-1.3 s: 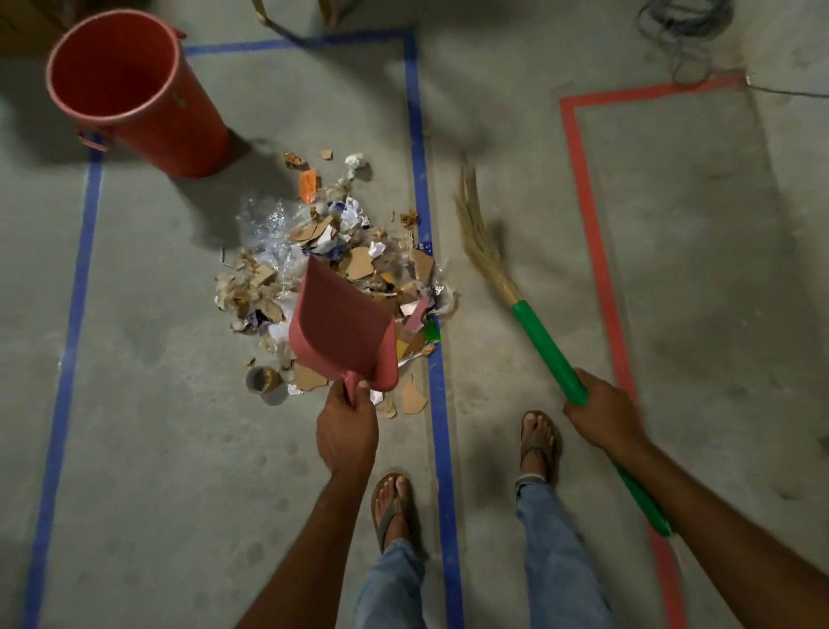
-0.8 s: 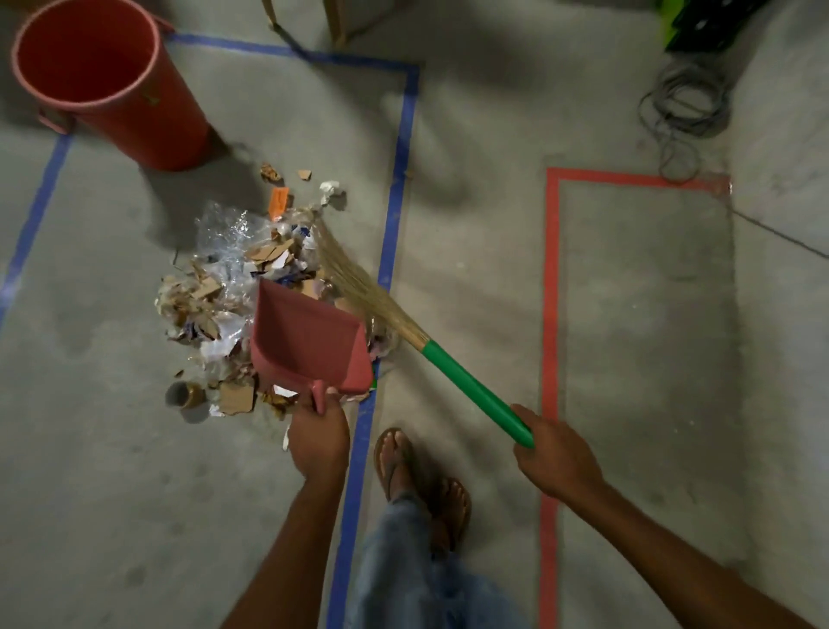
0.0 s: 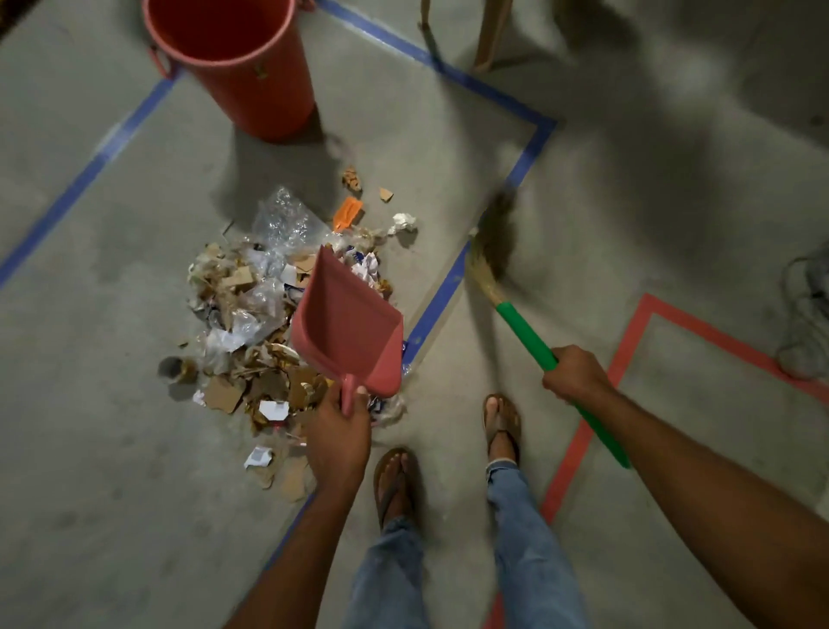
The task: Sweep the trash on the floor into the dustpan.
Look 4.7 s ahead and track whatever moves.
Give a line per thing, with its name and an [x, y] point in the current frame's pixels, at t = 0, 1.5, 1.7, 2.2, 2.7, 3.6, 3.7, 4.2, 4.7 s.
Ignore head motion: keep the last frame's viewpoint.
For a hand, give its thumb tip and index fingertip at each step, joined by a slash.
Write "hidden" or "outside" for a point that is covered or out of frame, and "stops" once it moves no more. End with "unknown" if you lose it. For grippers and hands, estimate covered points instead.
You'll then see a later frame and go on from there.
pink plastic dustpan: [347, 327] [289, 301] [290, 298] [332, 259] [361, 200] [335, 256] [337, 274] [337, 321] [379, 328]
grass broom with green handle: [518, 324] [450, 188] [406, 171] [483, 151] [503, 44] [416, 114] [411, 119] [358, 165] [322, 189]
pile of paper, cardboard and plastic scraps: [278, 324] [255, 289] [273, 267] [278, 236] [297, 250] [261, 197] [261, 208] [289, 264] [297, 291]
left hand: [356, 383]/[352, 380] [325, 343]/[332, 350] [330, 340]/[335, 344] [381, 286]/[381, 290] [410, 230]/[416, 233] [392, 252]/[390, 274] [398, 266]/[397, 285] [400, 317]/[401, 326] [427, 318]/[444, 314]
right hand: [552, 385]/[547, 373] [551, 241]/[534, 209] [473, 193]/[466, 181] [606, 159]/[573, 139] [567, 75]/[564, 68] [540, 79]/[510, 73] [535, 73]/[511, 68] [454, 124]/[454, 112] [367, 162]/[379, 150]

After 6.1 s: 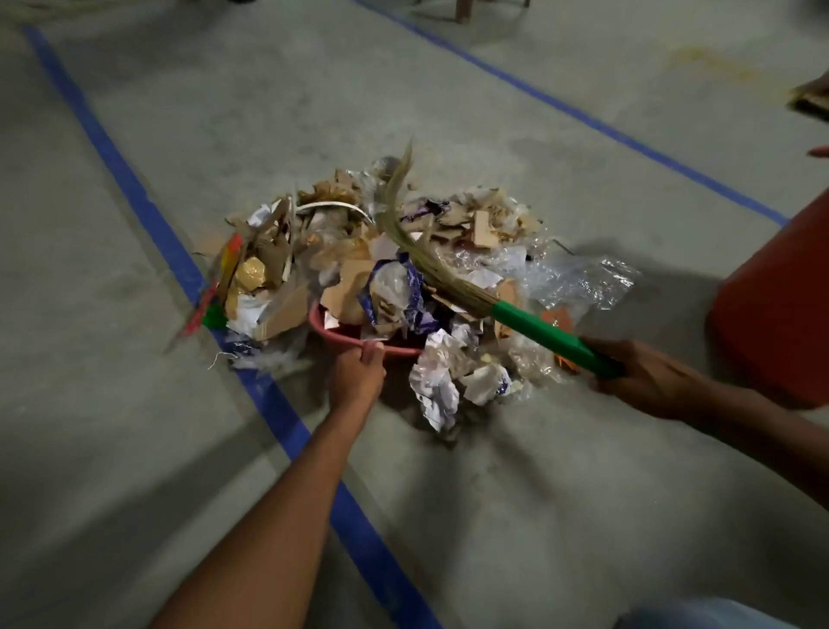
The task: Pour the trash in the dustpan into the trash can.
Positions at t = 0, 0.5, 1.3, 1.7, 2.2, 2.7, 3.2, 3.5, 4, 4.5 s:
pink plastic dustpan: [369, 311] [370, 323] [376, 313] [378, 302] [377, 288] [385, 256] [424, 179] [463, 147] [642, 150] outside
grass broom with green handle: [514, 319] [571, 331] [531, 280] [542, 342] [594, 319] [638, 323] [673, 327] [681, 351] [681, 348] [693, 366]
pile of paper, cardboard and plastic scraps: [382, 279] [383, 280] [395, 278] [395, 290] [393, 292] [416, 279] [446, 260] [464, 250] [538, 336] [538, 336]
left hand: [373, 339]/[382, 365] [365, 353]/[371, 371] [368, 332]/[368, 348] [367, 338]/[369, 347] [360, 341]/[370, 349] [363, 320]/[373, 322] [383, 253]/[389, 276] [417, 228]/[424, 249] [572, 215]/[575, 238] outside
right hand: [591, 387]/[570, 353] [662, 419]/[648, 366] [602, 328]/[582, 299] [629, 399]/[597, 343] [670, 410]/[661, 341] [709, 428]/[699, 361] [741, 437]/[728, 369] [758, 454]/[740, 386] [753, 435]/[735, 382] [747, 456]/[733, 409]

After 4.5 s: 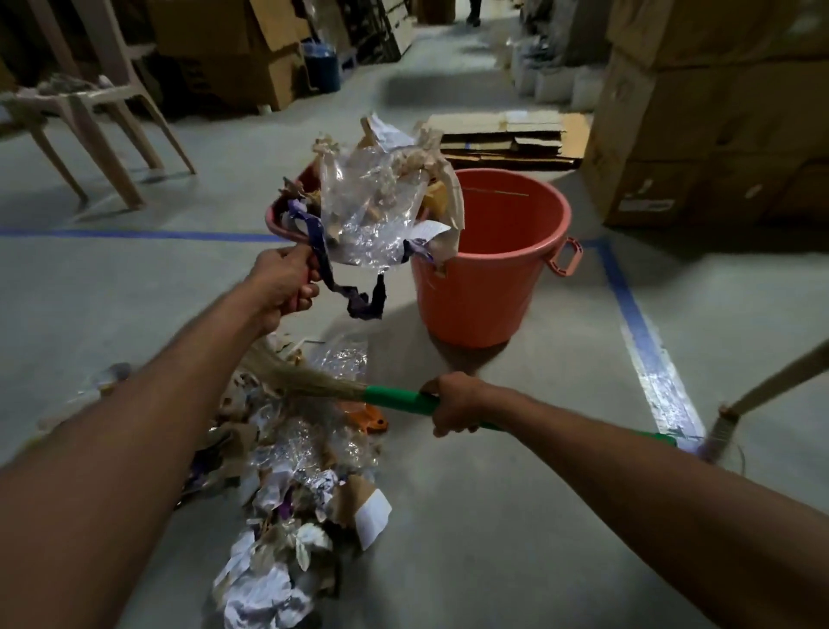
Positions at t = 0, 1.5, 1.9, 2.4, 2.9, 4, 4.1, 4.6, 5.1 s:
pink plastic dustpan: [334, 208] [470, 165] [444, 164] [401, 164] [429, 262] [490, 240] [477, 215] [409, 178] [160, 363]
left hand: [318, 241]/[319, 259] [435, 203]/[438, 190] [398, 198]/[394, 165] [334, 214]/[327, 176] [392, 264]/[383, 268] [456, 232]/[451, 229] [453, 207]/[448, 208] [392, 188]/[385, 203] [94, 411]/[101, 419]
right hand: [439, 430]/[426, 402] [429, 420]/[424, 402] [429, 425]/[425, 410] [436, 434]/[429, 421] [431, 434]/[425, 419] [442, 427]/[435, 412] [438, 427]/[431, 411] [437, 422]/[432, 408] [431, 431]/[438, 413]

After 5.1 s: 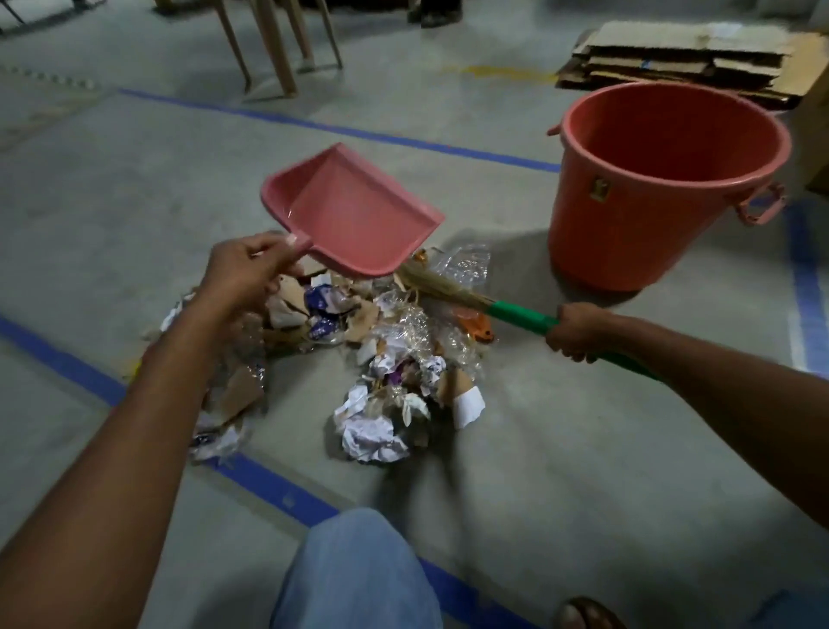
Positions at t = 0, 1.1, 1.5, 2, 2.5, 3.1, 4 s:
pink plastic dustpan: [352, 211] [359, 423] [301, 474] [376, 403] [381, 350] [387, 341] [360, 277]
grass broom with green handle: [512, 314] [492, 342] [498, 331] [496, 359] [488, 368] [542, 334] [557, 285]
pile of paper, cardboard and plastic scraps: [330, 344] [282, 342] [294, 338] [302, 342] [302, 332] [300, 332] [383, 299]
left hand: [305, 236]/[303, 247] [303, 449]/[305, 448] [221, 508]/[230, 509] [348, 439]/[350, 440] [366, 368]/[365, 372] [363, 374]/[359, 372] [329, 311]/[331, 308]
right hand: [552, 343]/[561, 331] [526, 377]/[528, 361] [529, 365]/[535, 350] [535, 391]/[528, 374] [526, 397]/[521, 385] [585, 371]/[582, 351] [583, 335]/[586, 308]

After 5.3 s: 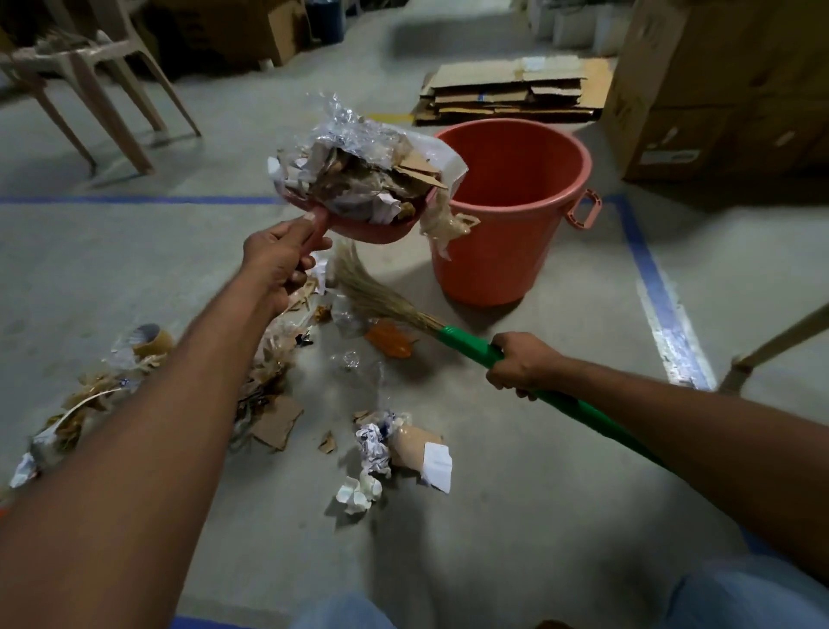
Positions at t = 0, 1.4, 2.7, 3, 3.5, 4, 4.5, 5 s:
pink plastic dustpan: [363, 198] [319, 194] [187, 490] [172, 542] [213, 573] [101, 622] outside outside
grass broom with green handle: [464, 342] [548, 347] [406, 422] [482, 457] [413, 436] [362, 416] [187, 430] [166, 444]
pile of paper, cardboard and plastic scraps: [246, 383] [246, 383] [147, 443] [121, 463] [142, 452] [133, 445] [117, 470] [105, 462]
left hand: [326, 210]/[326, 225] [311, 239]/[309, 251] [147, 552]/[144, 547] outside outside outside outside outside
right hand: [497, 381]/[496, 363] [580, 401]/[585, 379] [450, 457]/[443, 440] [522, 497]/[531, 473] [442, 452]/[454, 439] [385, 437]/[402, 418] [218, 442]/[228, 415] [210, 439]/[198, 424]

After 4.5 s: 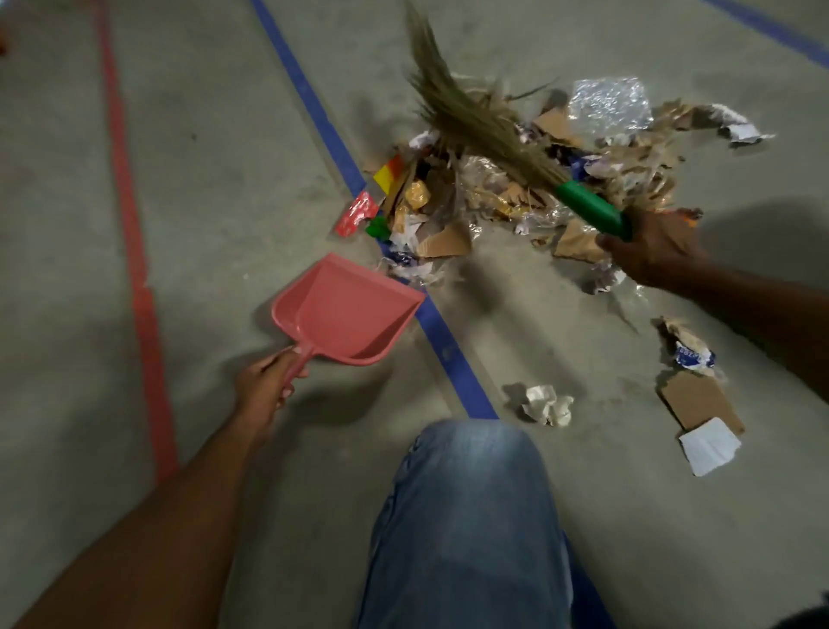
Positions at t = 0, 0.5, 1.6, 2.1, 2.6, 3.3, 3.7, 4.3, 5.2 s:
pink plastic dustpan: [347, 310] [362, 306] [451, 247] [467, 238] [482, 234] [489, 225] [501, 207] [566, 182] outside
grass broom with green handle: [583, 202] [544, 200] [659, 249] [676, 231] [659, 264] [734, 297] [773, 283] outside outside
pile of paper, cardboard and plastic scraps: [512, 188] [498, 175] [517, 190] [519, 188] [517, 187] [530, 193] [545, 180] [587, 179] [603, 193]
left hand: [301, 348]/[302, 350] [327, 334]/[326, 335] [426, 257]/[424, 266] [446, 245]/[440, 256] [462, 242]/[458, 256] [467, 262]/[469, 263] [474, 244]/[474, 243] [521, 227]/[517, 233] [824, 116]/[792, 143]
right hand: [598, 235]/[616, 221] [578, 227]/[573, 207] [699, 296]/[690, 247] [703, 268]/[693, 234] [704, 308]/[688, 264] [770, 358]/[768, 306] [807, 350]/[814, 300] outside outside

